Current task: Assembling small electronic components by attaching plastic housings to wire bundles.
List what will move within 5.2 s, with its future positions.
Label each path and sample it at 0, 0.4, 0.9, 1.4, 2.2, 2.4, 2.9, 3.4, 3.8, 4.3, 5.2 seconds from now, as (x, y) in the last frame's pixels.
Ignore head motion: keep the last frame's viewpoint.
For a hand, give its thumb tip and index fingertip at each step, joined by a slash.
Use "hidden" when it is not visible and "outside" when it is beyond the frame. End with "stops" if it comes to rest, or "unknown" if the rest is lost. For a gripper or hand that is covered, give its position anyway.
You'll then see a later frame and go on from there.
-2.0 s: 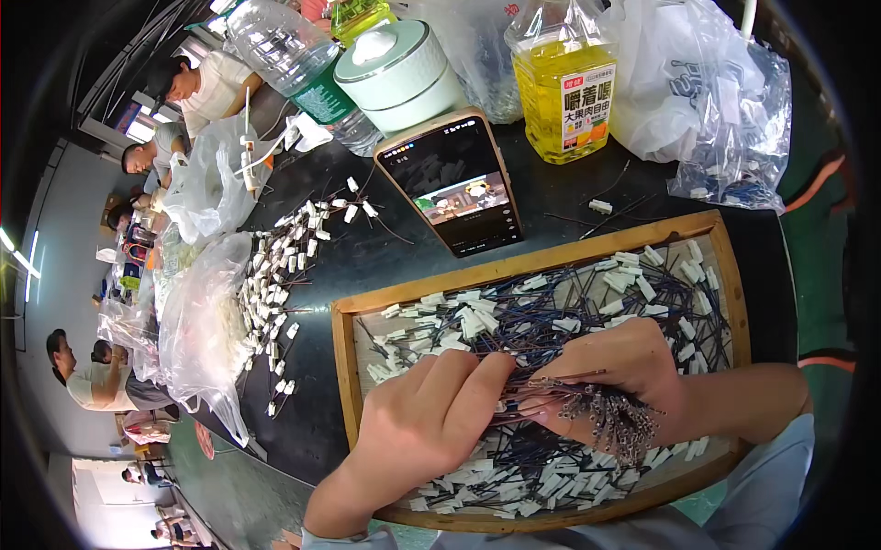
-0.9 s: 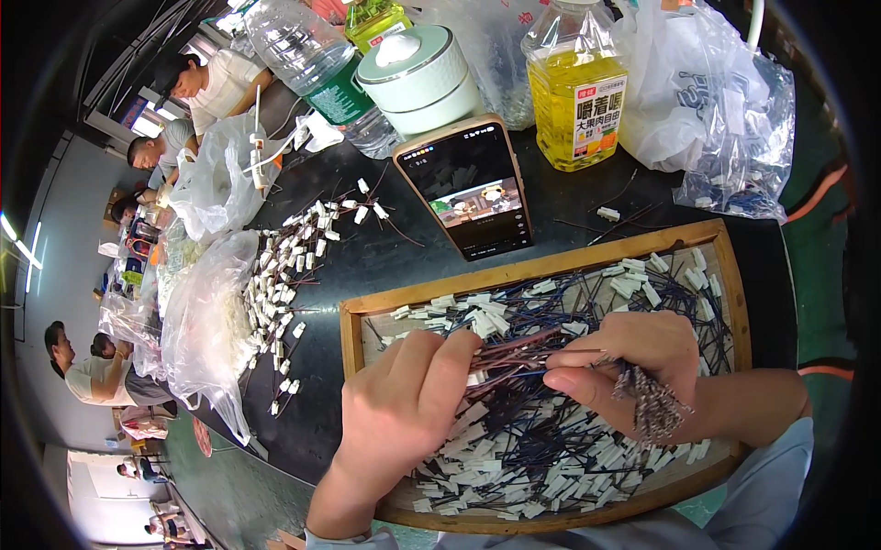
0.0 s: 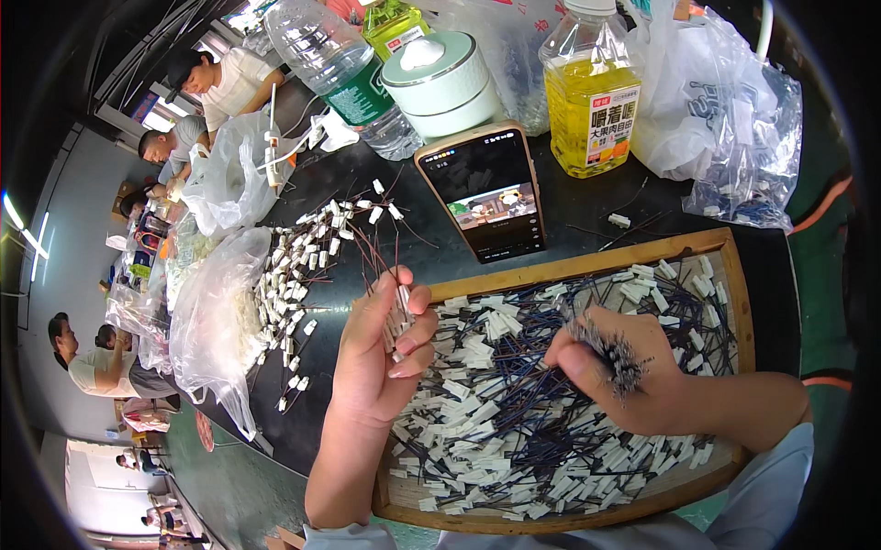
bundle of blue wires with metal terminals: (614, 360) (618, 352) (643, 384) (635, 412) (612, 430) (648, 385) (625, 368) (616, 390) (641, 398) (639, 412) (630, 418)
bunch of white connectors with brown wires: (398, 305) (413, 322) (427, 357) (457, 395) (485, 420) (442, 389) (377, 330) (441, 371) (441, 389) (459, 414) (477, 428)
left hand: (381, 280)/(402, 281) (394, 294)/(414, 293) (439, 359)/(470, 368) (500, 416)/(477, 401) (525, 434)/(511, 413) (485, 406)/(474, 394) (402, 314)/(429, 291) (466, 386)/(478, 330) (475, 395)/(495, 377) (496, 415)/(513, 401) (512, 426)/(535, 375)
right hand: (559, 367)/(562, 360) (577, 355)/(574, 340) (566, 403)/(573, 388) (566, 432)/(561, 401) (562, 449)/(551, 418) (570, 407)/(566, 378) (553, 400)/(558, 368) (569, 401)/(558, 361) (566, 424)/(568, 387) (567, 435)/(571, 391) (563, 437)/(550, 409)

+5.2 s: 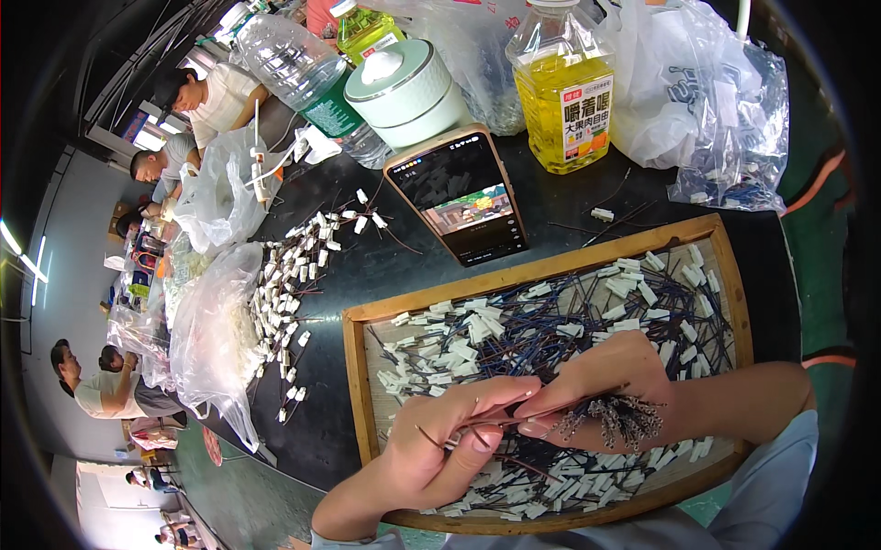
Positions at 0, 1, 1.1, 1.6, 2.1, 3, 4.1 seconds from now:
bundle of blue wires with metal terminals: (617, 418) (596, 386) (593, 388) (598, 366) (591, 397) (585, 452) (619, 394)
bunch of white connectors with brown wires: (460, 433) (385, 350) (395, 358) (400, 351) (417, 385) (500, 445) (423, 395)
left hand: (495, 430)/(517, 378) (358, 315)/(397, 324) (368, 318)/(406, 342) (356, 309)/(392, 332) (378, 357)/(432, 374) (530, 448)/(503, 417) (406, 380)/(443, 382)
right hand: (549, 439)/(533, 412) (532, 403)/(533, 381) (535, 401)/(536, 386) (545, 387)/(535, 350) (544, 411)/(541, 383) (557, 459)/(531, 432) (548, 414)/(549, 391)

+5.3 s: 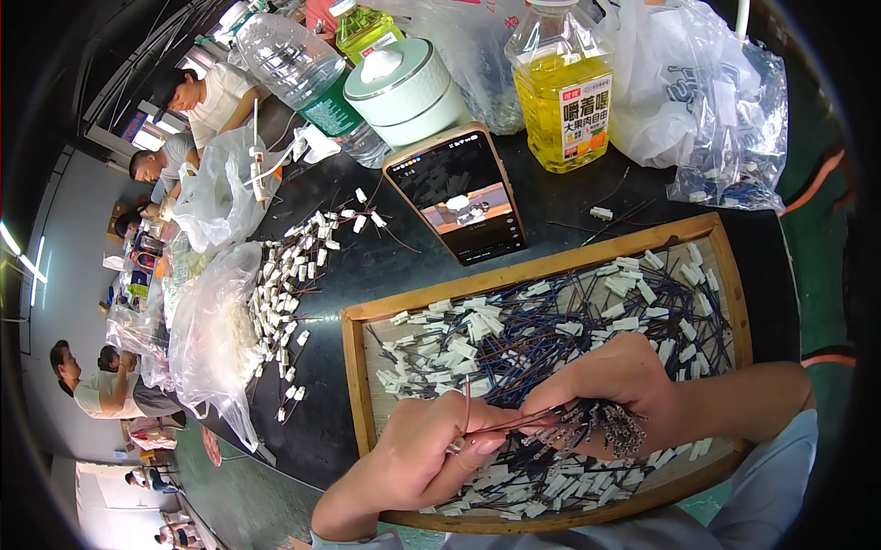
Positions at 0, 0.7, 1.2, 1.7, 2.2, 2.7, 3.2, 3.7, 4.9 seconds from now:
bundle of blue wires with metal terminals: (606, 425) (623, 392) (606, 411) (600, 422) (579, 429) (618, 368) (587, 382) (587, 360) (600, 395)
bunch of white connectors with brown wires: (464, 437) (401, 400) (434, 413) (482, 431) (511, 435) (476, 372) (359, 366) (398, 358) (460, 414)
left hand: (496, 440)/(498, 424) (444, 394)/(453, 384) (470, 398)/(454, 368) (496, 425)/(493, 396) (498, 430)/(511, 394) (441, 381)/(444, 372) (348, 337)/(358, 364) (370, 350)/(421, 338) (505, 415)/(471, 388)
right hand: (549, 448)/(537, 414) (557, 411)/(546, 375) (541, 409)/(543, 395) (543, 440)/(543, 416) (537, 450)/(520, 424) (549, 379)/(552, 364) (529, 410)/(533, 383) (547, 376)/(546, 356) (539, 432)/(529, 404)

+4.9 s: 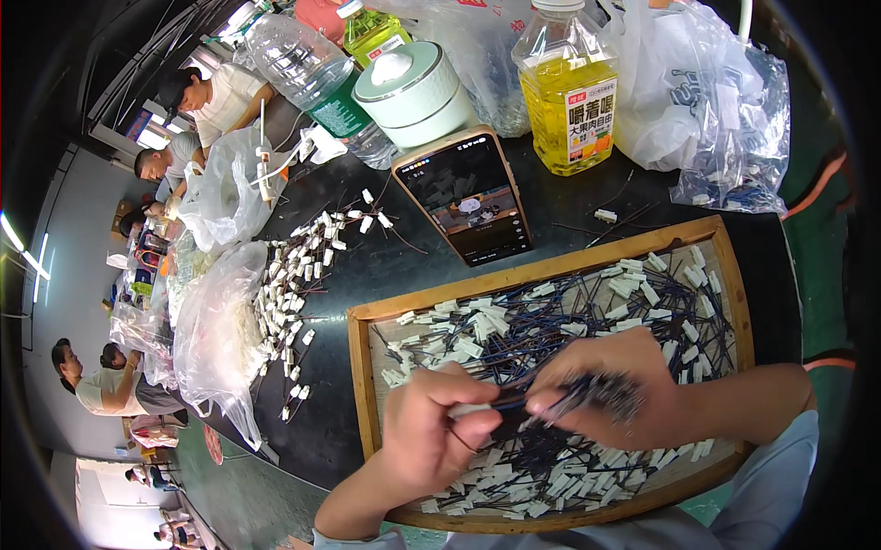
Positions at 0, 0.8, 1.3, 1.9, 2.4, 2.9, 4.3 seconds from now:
bundle of blue wires with metal terminals: (603, 395) (623, 385) (638, 380) (615, 374) (609, 369) (601, 367) (636, 324)
bunch of white connectors with brown wires: (465, 412) (417, 418) (414, 440) (458, 446) (396, 345) (409, 358) (408, 406)
left hand: (510, 414)/(476, 387) (485, 397)/(485, 361) (484, 398)/(486, 373) (498, 397)/(512, 371) (392, 342)/(409, 311) (397, 337)/(435, 322) (444, 417)/(429, 379)
right hand: (543, 431)/(533, 403) (556, 410)/(541, 379) (556, 413)/(556, 394) (555, 411)/(544, 388) (544, 401)/(541, 374) (552, 380)/(550, 358) (585, 329)/(583, 321)

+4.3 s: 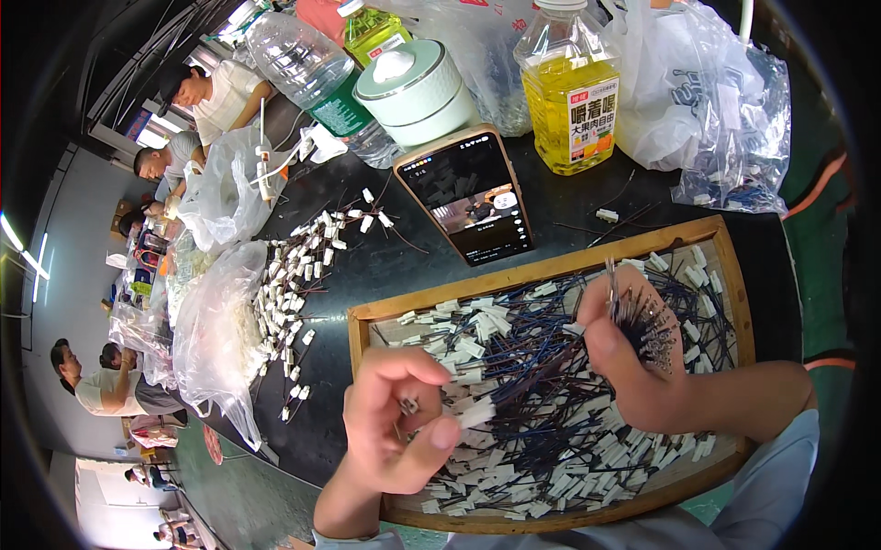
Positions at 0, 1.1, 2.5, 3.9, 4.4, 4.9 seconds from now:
bundle of blue wires with metal terminals: (639, 323) (603, 410) (604, 357) (600, 357) (595, 364) (593, 365)
left hand: (446, 417)/(431, 379) (504, 412)/(512, 384) (292, 290)/(279, 266) (306, 286)/(312, 288) (364, 273)/(345, 262) (332, 300)/(324, 285)
right hand: (587, 328)/(585, 321) (552, 425)/(539, 396) (557, 374)/(560, 367) (551, 376)/(557, 368) (547, 380)/(559, 371) (545, 374)/(573, 371)

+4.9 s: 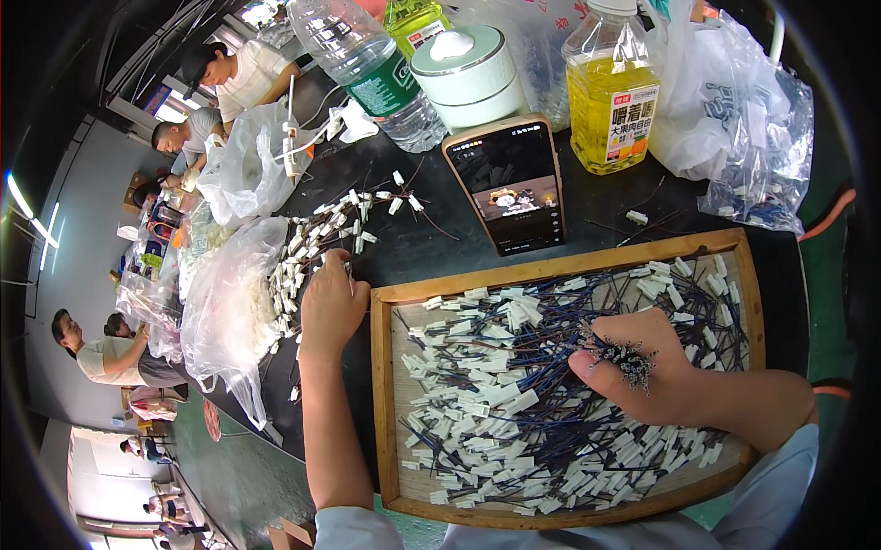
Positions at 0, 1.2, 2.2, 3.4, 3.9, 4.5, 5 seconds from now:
left hand: (354, 280)/(346, 265) (314, 260)/(314, 263) (304, 250)/(321, 249) (351, 268)/(344, 270) (335, 264)/(335, 262) (324, 270)/(322, 274) (295, 269)/(305, 264)

